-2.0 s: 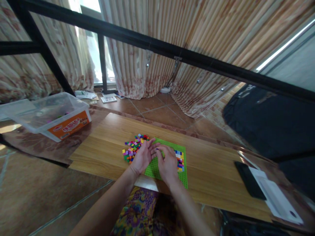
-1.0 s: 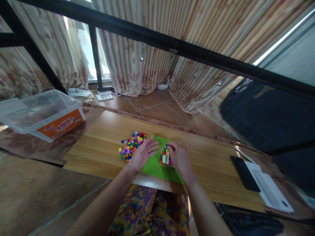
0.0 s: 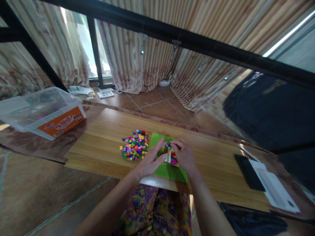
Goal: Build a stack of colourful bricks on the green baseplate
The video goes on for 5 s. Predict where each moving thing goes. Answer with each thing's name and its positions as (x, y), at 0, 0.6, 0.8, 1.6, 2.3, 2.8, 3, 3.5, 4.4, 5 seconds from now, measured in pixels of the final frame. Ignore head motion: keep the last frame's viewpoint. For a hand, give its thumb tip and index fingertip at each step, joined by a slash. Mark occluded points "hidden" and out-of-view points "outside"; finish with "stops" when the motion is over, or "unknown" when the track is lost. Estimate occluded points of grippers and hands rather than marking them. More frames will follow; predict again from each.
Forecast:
small yellow brick: hidden hidden hidden hidden (146, 153) (178, 150) (178, 146) (173, 144) stops
left hand: (166, 157)/(164, 140) (167, 158)/(166, 141) (168, 159)/(167, 142) (129, 156)/(125, 143) (125, 151)/(124, 142) (126, 151)/(124, 143) stops
right hand: (172, 143)/(169, 144) (172, 143)/(167, 145) (171, 144)/(167, 145) (155, 154)/(151, 153) (147, 154)/(145, 155) (178, 150)/(177, 149) (179, 147)/(177, 146) (175, 145)/(171, 144) stops

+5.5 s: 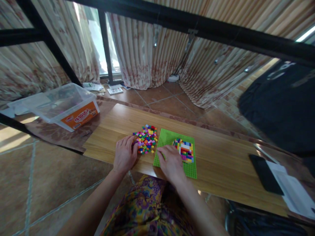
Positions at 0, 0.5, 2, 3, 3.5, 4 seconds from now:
left hand: (137, 144)/(136, 138) (137, 144)/(136, 138) (138, 144)/(136, 138) (138, 144)/(136, 138) (137, 144)/(137, 138) (143, 149)/(139, 137)
right hand: (159, 151)/(155, 153) (152, 153)/(150, 155) (190, 142)/(186, 141) (183, 141)/(179, 140) (191, 139)/(188, 134) (157, 131)/(152, 128)

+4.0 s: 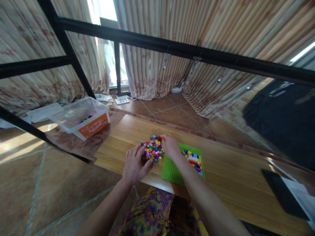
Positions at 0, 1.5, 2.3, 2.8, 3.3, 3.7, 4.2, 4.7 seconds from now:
small black brick: (162, 138) (189, 156) (209, 159) (194, 152) (193, 152) (192, 152) (192, 152) hidden
right hand: (164, 141)/(159, 138) (191, 156)/(187, 153) (210, 159)/(208, 155) (196, 154)/(192, 149) (194, 154)/(190, 146) (193, 154)/(189, 147) (192, 156)/(191, 147) (166, 139)/(161, 135)

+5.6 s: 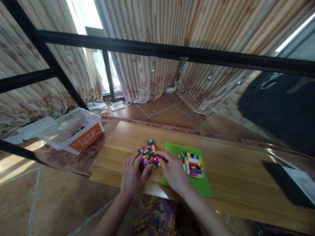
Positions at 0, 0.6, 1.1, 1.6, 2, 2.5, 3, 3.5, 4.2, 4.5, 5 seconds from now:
small red brick: (159, 157) (191, 158) (184, 155) (184, 155) (185, 155) hidden hidden hidden hidden hidden hidden
right hand: (160, 158)/(154, 155) (193, 159)/(189, 159) (187, 155)/(184, 155) (187, 155)/(184, 156) (187, 155)/(184, 157) (166, 149)/(163, 148) (151, 141)/(151, 140) (153, 142)/(151, 143) (155, 150)/(152, 149) (156, 145)/(153, 142) (156, 142)/(150, 141)

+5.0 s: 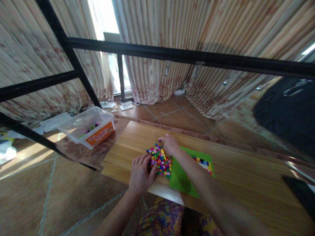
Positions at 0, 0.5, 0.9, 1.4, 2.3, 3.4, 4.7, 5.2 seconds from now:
small purple brick: (160, 141) (172, 152) (189, 166) (207, 165) (199, 158) (197, 156) hidden hidden
right hand: (164, 144)/(158, 142) (171, 149)/(163, 148) (186, 168)/(182, 163) (207, 165)/(204, 164) (202, 161)/(196, 163) (198, 156)/(194, 157) (168, 177)/(166, 172) (172, 173)/(172, 172)

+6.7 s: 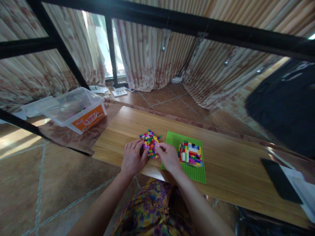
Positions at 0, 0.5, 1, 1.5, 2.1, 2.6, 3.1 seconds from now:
small pink brick: (157, 146) (159, 147) (187, 150) (196, 148) stops
right hand: (155, 146)/(153, 148) (158, 147)/(156, 144) (188, 150)/(185, 148) (198, 149)/(195, 147) (195, 147)/(194, 145) (193, 147)/(195, 143) (196, 147)/(197, 143)

